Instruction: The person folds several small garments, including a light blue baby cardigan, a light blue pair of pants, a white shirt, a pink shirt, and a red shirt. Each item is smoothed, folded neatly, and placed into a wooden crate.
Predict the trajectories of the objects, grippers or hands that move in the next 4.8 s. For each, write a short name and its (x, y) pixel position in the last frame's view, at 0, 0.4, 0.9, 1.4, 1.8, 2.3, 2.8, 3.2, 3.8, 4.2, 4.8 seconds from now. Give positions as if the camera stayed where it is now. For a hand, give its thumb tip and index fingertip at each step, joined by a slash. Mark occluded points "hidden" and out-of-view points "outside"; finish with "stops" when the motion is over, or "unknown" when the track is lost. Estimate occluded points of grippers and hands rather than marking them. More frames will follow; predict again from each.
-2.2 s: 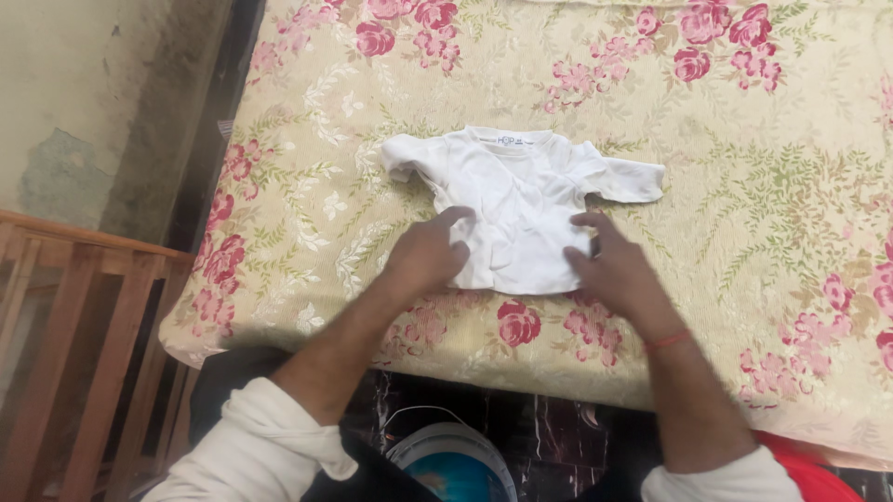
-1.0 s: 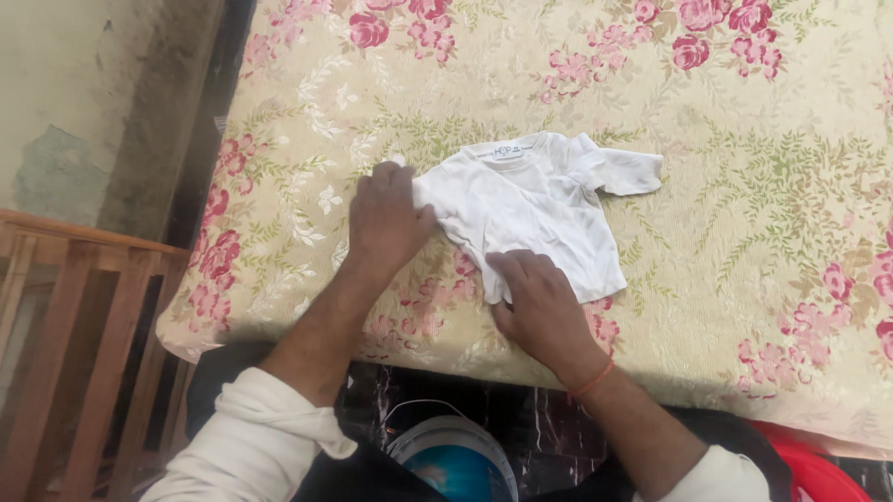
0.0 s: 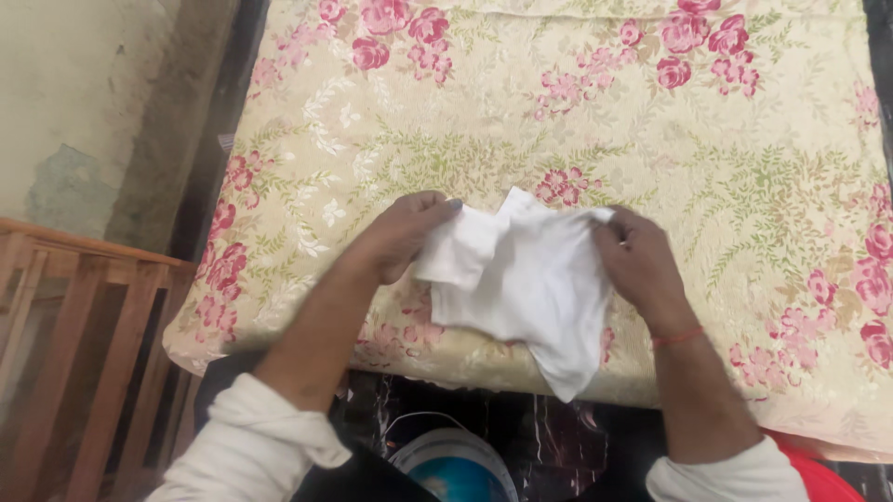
white long-sleeved baby shirt: (537, 279) (590, 92) (556, 218) (558, 234) (556, 236) (558, 235) (554, 221) (554, 219) (546, 220) (542, 225) (539, 227)
left hand: (463, 200)/(462, 213) (469, 180)/(472, 195) (472, 288)/(450, 305) (464, 260)/(476, 256) (465, 290)/(488, 273) (470, 280)/(480, 282) (491, 227)/(473, 213) (476, 243)/(472, 225) (469, 239)/(463, 236) (483, 243)/(470, 230) (482, 267)/(469, 261)
right hand: (595, 224)/(589, 216) (650, 183)/(653, 167) (614, 297)/(621, 276) (598, 317)/(599, 297) (599, 306)/(602, 300) (602, 313)/(610, 312) (608, 262)/(622, 249) (607, 278)/(627, 248) (623, 272)/(626, 254) (568, 262)/(598, 252) (566, 221)/(576, 209)

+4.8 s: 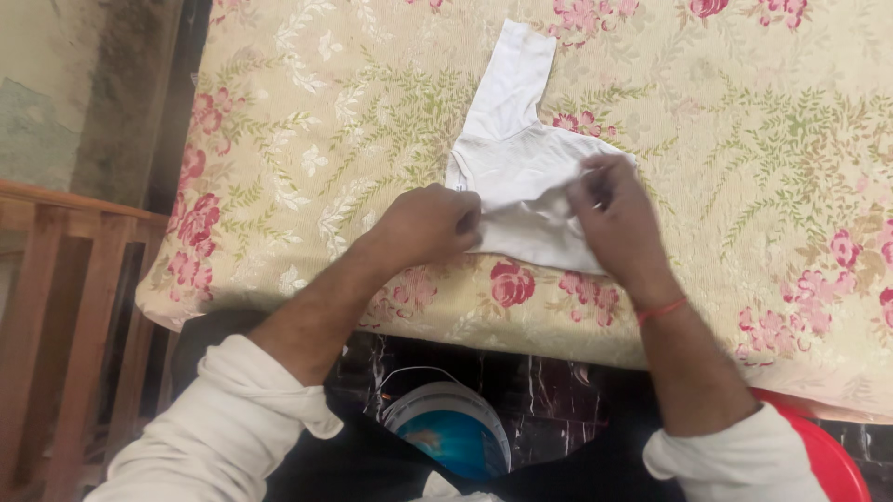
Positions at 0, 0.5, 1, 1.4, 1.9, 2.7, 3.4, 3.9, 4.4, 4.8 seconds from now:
white long-sleeved baby shirt: (537, 195) (535, 196) (528, 197) (526, 197) (535, 191) (533, 197) (533, 198) (531, 222) (525, 224) (517, 225)
left hand: (474, 237)/(461, 231) (484, 204)/(473, 196) (482, 192)/(471, 186) (471, 186)/(472, 179) (500, 228)/(507, 207) (460, 163)/(466, 144) (461, 150)/(471, 148) (471, 192)/(446, 204) (473, 173)/(446, 172) (484, 198)/(467, 180)
right hand: (567, 189)/(579, 176) (570, 178)/(572, 156) (550, 202)/(541, 181) (551, 206)/(548, 196) (539, 231)/(542, 221) (611, 185)/(603, 166) (612, 173)/(613, 166) (619, 213)/(638, 237) (595, 192)/(598, 181) (541, 224)/(541, 210)

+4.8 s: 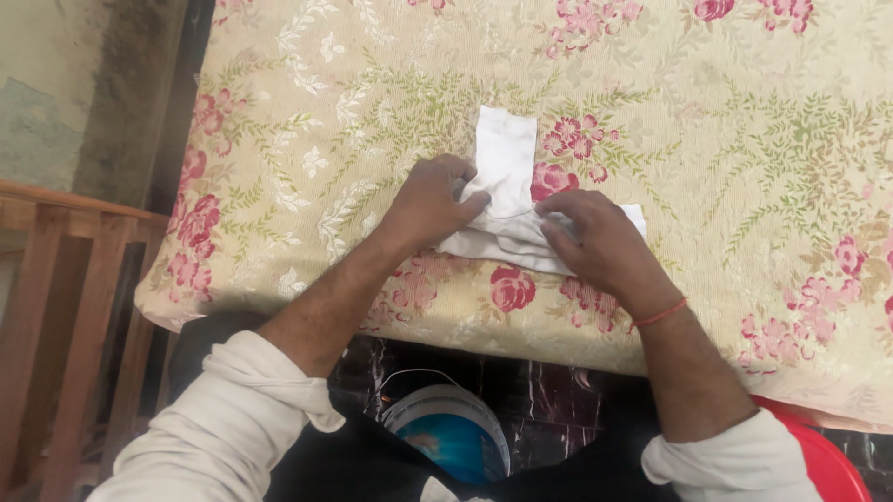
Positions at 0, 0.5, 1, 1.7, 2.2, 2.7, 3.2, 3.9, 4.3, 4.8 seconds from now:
white long-sleeved baby shirt: (519, 226) (531, 224) (534, 222) (548, 222) (557, 224) (555, 223) (556, 221) (536, 223) (520, 201) (527, 220)
left hand: (485, 199)/(469, 180) (494, 241)/(518, 222) (499, 250)/(519, 223) (531, 250)/(524, 218) (552, 294)/(549, 225) (553, 297)/(559, 236) (552, 299)/(558, 237) (515, 258)/(524, 211) (486, 205)/(483, 178) (512, 209)/(507, 211)
right hand: (543, 225)/(543, 211) (555, 211)/(532, 167) (554, 231)/(562, 218) (590, 230)/(590, 218) (598, 224)/(646, 240) (598, 223)/(617, 213) (595, 212)/(603, 201) (545, 207)/(564, 192) (510, 233)/(513, 202) (542, 206)/(571, 185)

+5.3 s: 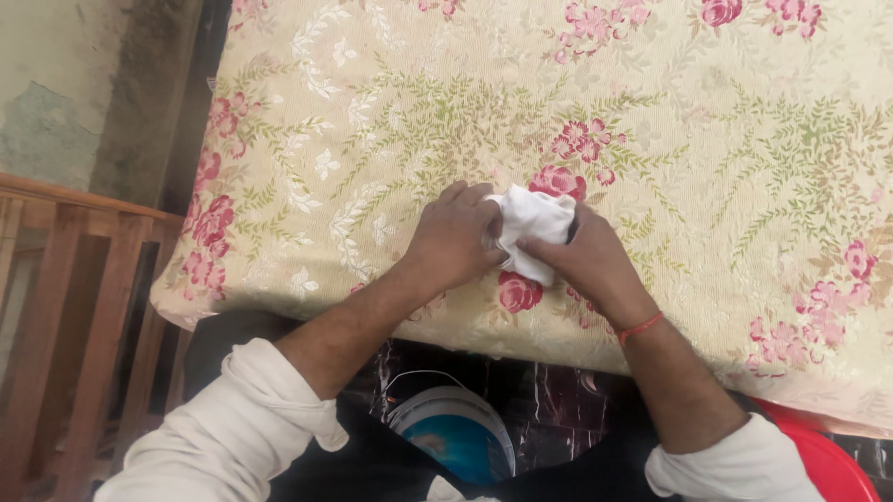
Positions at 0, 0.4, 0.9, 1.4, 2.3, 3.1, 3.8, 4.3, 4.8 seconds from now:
white long-sleeved baby shirt: (532, 226) (574, 188) (490, 191) (285, 178) outside hidden hidden hidden hidden
left hand: (500, 260)/(490, 234) (511, 215)/(508, 204) (495, 191)/(508, 190) (240, 187)/(257, 164) outside outside outside/(888, 485) outside (643, 323)/(655, 260)
right hand: (523, 243)/(540, 212) (572, 200)/(589, 173) (511, 285)/(478, 243) (526, 260)/(528, 209) (505, 275)/(510, 224) outside outside/(882, 498) outside outside

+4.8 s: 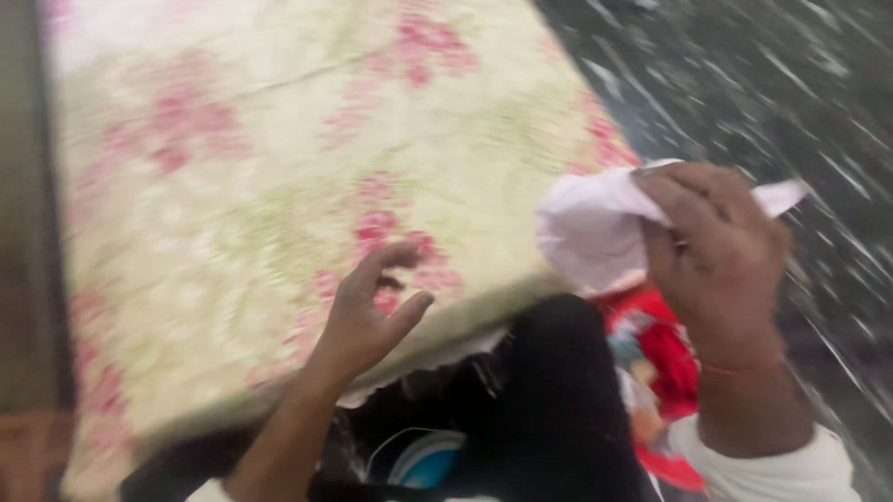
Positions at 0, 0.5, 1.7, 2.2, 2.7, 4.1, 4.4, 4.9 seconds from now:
pink long-sleeved baby shirt: (607, 226) (373, 263) (390, 247) (378, 284) (336, 272) (377, 266) (376, 262) (396, 274)
left hand: (427, 297)/(415, 249) (344, 295)/(348, 262) (416, 333)/(424, 296) (339, 274)/(300, 228) (237, 228)/(257, 249) (324, 303)/(299, 319) (321, 301)/(317, 316) (352, 328)/(355, 327)
right hand: (644, 211)/(638, 186) (402, 337)/(400, 315) (437, 204)/(423, 185) (394, 275)/(393, 269) (412, 313)/(389, 270) (419, 268)/(455, 263) (418, 248)/(437, 261) (449, 260)/(471, 237)

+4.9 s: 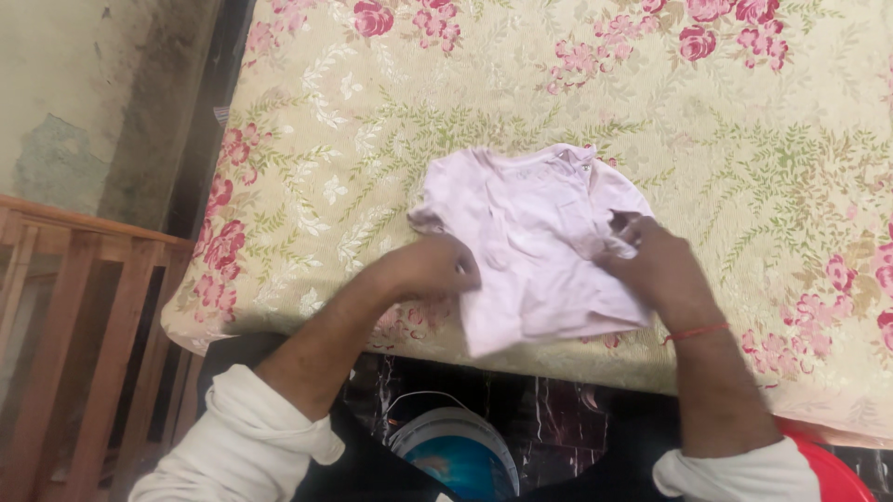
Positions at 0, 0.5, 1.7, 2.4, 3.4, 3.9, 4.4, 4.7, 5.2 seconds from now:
pink long-sleeved baby shirt: (537, 248) (544, 251) (534, 351) (539, 233) (555, 217) (558, 205) (561, 196) (570, 200) (564, 225)
left hand: (479, 287)/(476, 284) (445, 179)/(440, 149) (441, 234)/(457, 251) (470, 214)/(448, 213) (451, 293)/(422, 277) (470, 203)/(481, 225) (449, 175)/(466, 171) (475, 234)/(464, 213) (458, 273)/(457, 247)
right hand: (599, 259)/(631, 244) (587, 234)/(603, 226) (736, 378)/(692, 370) (584, 203)/(594, 188) (604, 329)/(605, 280) (620, 260)/(619, 254) (627, 230)/(646, 202) (639, 237)/(649, 209) (636, 256)/(652, 228)

